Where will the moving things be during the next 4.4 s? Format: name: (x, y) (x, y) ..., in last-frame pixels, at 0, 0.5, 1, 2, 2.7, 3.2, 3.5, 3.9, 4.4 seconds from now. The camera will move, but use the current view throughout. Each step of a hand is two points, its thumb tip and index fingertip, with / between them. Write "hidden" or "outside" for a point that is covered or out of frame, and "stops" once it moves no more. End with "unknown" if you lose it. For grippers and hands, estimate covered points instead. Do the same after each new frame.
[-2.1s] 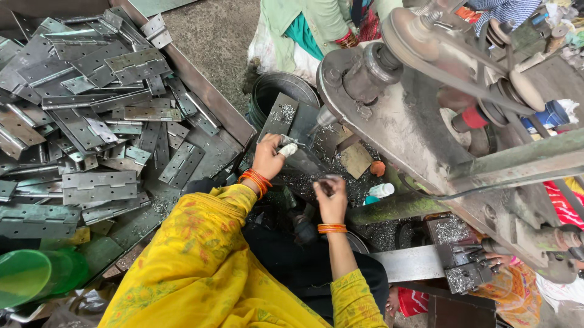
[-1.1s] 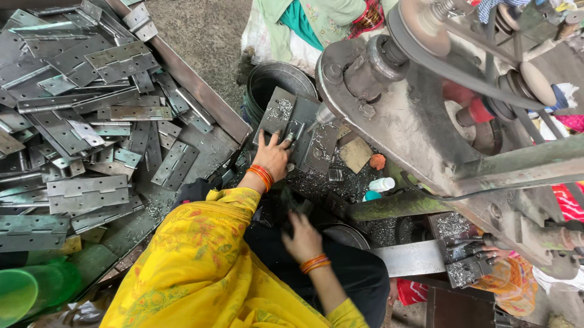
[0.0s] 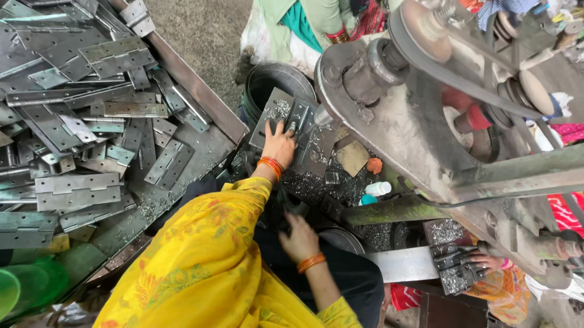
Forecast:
steel butt hinge: (169, 164) (169, 164) (169, 164) (178, 162) (208, 119) (288, 149) (291, 140) (295, 128) (303, 126)
left hand: (294, 142)/(293, 137) (285, 151)/(288, 144) (294, 150)/(292, 138) (172, 171)/(169, 164) (212, 126)/(200, 108) (279, 174)/(283, 166) (278, 165)/(287, 156) (280, 166)/(291, 155) (287, 155)/(286, 151)
right hand: (281, 230)/(287, 211) (287, 223)/(290, 206) (283, 230)/(290, 208) (287, 220)/(291, 203) (283, 223)/(287, 205) (282, 224)/(287, 206) (282, 226)/(287, 206) (284, 229)/(289, 211) (289, 221)/(293, 204)

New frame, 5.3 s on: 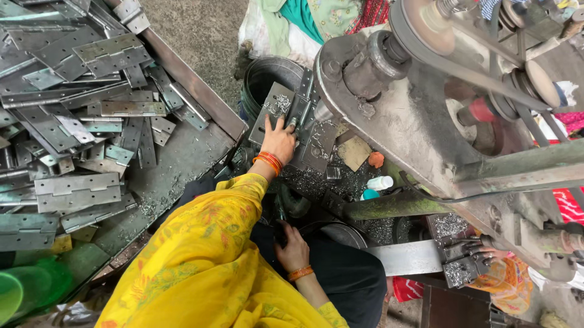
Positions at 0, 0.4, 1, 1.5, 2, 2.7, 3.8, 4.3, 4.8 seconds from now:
steel butt hinge: (299, 118) (297, 122) (301, 123) (300, 123) (283, 151) (304, 159) (290, 138) (297, 129) (295, 123)
drill press lever with black handle: (282, 234) (292, 213) (291, 217) (284, 230) (290, 213) (301, 228) (276, 235) (281, 233) (288, 220)
left hand: (295, 144)/(294, 137) (295, 143)/(291, 131) (296, 139)/(295, 126) (295, 136)/(294, 124) (274, 175)/(272, 164) (290, 147)/(289, 138) (281, 164)/(284, 145) (286, 149)/(285, 144) (293, 141)/(290, 137)
right hand: (276, 242)/(280, 220) (287, 223)/(292, 206) (285, 227)/(289, 208) (279, 238)/(284, 217) (282, 223)/(287, 203) (315, 178)/(325, 165) (269, 241)/(275, 219) (274, 238)/(282, 217) (282, 229)/(287, 209)

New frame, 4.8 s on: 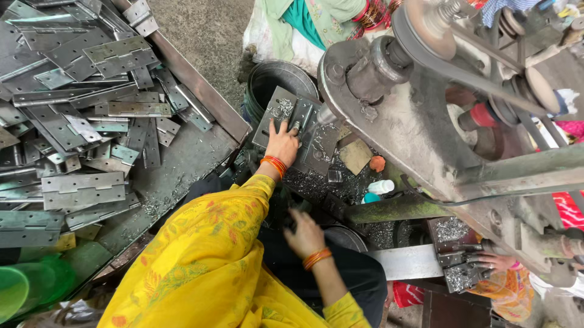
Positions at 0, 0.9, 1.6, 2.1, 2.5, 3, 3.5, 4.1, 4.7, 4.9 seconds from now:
steel butt hinge: hidden hidden (70, 134) (89, 139) (110, 152) (174, 134) (288, 144) (295, 131) (300, 128) (303, 121)
drill press lever with black handle: (291, 221) (288, 233) (298, 214) (297, 213) (294, 213) (294, 214) (292, 213) (291, 211) (285, 232) (296, 214)
left hand: (298, 143)/(294, 139) (303, 146)/(300, 138) (88, 152)/(68, 138) (109, 149)/(72, 146) (134, 166)/(104, 168) (186, 142)/(168, 125) (281, 162)/(281, 150) (284, 154)/(285, 148) (288, 163)/(284, 156) (291, 152)/(288, 147)
right hand: (285, 230)/(291, 210) (282, 241)/(287, 220) (291, 219)/(294, 203) (290, 218)/(293, 202) (288, 218)/(292, 202) (288, 218)/(291, 202) (285, 219)/(290, 201) (284, 216)/(291, 197) (281, 238)/(287, 217) (290, 223)/(295, 205)

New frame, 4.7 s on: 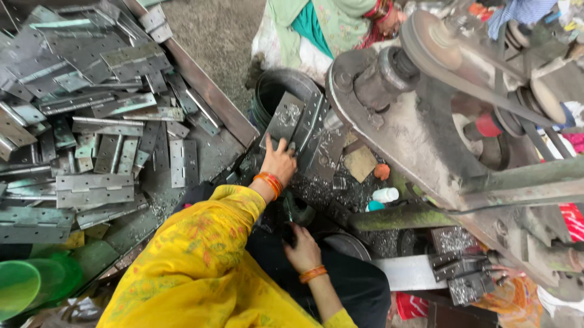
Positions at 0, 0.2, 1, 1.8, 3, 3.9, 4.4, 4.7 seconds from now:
steel butt hinge: (306, 132) (308, 125) (306, 122) (310, 120) (306, 159) (322, 152) (307, 141) (304, 140)
drill press lever with black handle: (289, 235) (300, 217) (295, 213) (295, 220) (293, 216) (307, 232) (301, 217) (282, 238)
left hand: (294, 167)/(290, 160) (297, 156)/(294, 151) (297, 150)/(296, 148) (302, 142)/(299, 131) (281, 177)/(280, 166) (288, 141)/(286, 125) (293, 169)/(290, 157) (294, 167)/(288, 156)
right hand: (286, 240)/(292, 220) (295, 226)/(300, 208) (291, 228)/(295, 208) (290, 228)/(295, 209) (287, 224)/(291, 207) (318, 179)/(323, 169) (295, 212)/(304, 190) (276, 244)/(282, 221)

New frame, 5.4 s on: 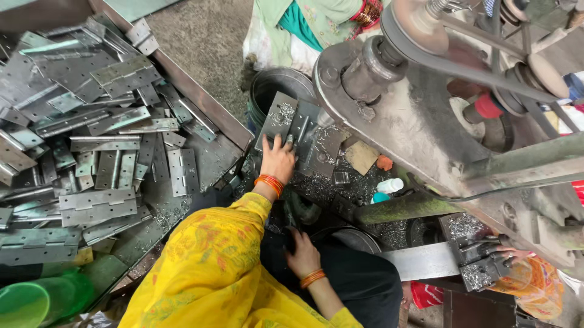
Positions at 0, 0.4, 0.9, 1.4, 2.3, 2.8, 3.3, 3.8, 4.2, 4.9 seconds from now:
steel butt hinge: (183, 172) (183, 172) (183, 172) (183, 172) (171, 160) (294, 147) (292, 144) (297, 131) (298, 121) (298, 132)
drill press lever with black handle: (290, 242) (293, 236) (299, 224) (299, 230) (296, 224) (295, 223) (292, 224) (288, 240) (300, 215) (300, 218)
left hand: (288, 155)/(289, 147) (300, 146)/(298, 139) (300, 147)/(296, 136) (285, 141)/(276, 136) (186, 172)/(164, 166) (283, 187)/(289, 165) (286, 177)/(288, 165) (295, 166)/(294, 159) (297, 158)/(291, 150) (298, 159)/(294, 154)
right hand: (281, 246)/(286, 223) (285, 243)/(289, 221) (293, 233)/(298, 213) (295, 238)/(300, 217) (290, 231)/(293, 213) (288, 231)/(293, 212) (287, 232)/(292, 210) (282, 244)/(286, 223) (295, 225)/(299, 207) (294, 225)/(300, 208)

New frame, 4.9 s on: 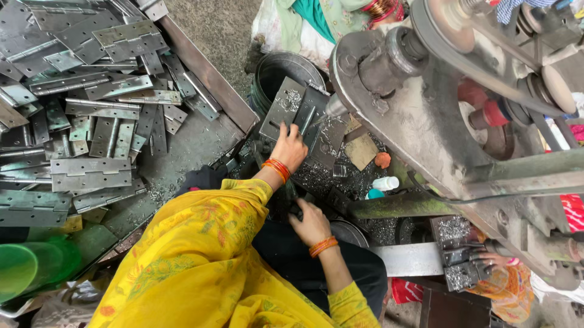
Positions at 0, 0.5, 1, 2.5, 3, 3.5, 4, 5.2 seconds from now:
steel butt hinge: (306, 125) (312, 125) (312, 123) (296, 151) (311, 154) (300, 139) (298, 136) (308, 122)
drill press lever with black handle: (297, 211) (294, 226) (284, 232) (292, 214) (305, 228) (305, 228) (281, 231) (283, 233)
left hand: (300, 152)/(297, 147) (300, 145)/(298, 142) (303, 146)/(301, 140) (288, 170)/(288, 160) (303, 141)/(306, 132) (293, 166)/(292, 148) (288, 162)/(289, 149) (301, 142)/(301, 134)
right hand: (290, 218)/(297, 202) (288, 228)/(295, 207) (278, 240)/(285, 218) (284, 217)/(294, 198) (322, 172)/(329, 166) (298, 176)/(302, 152) (273, 238)/(282, 215) (278, 239)/(283, 219)

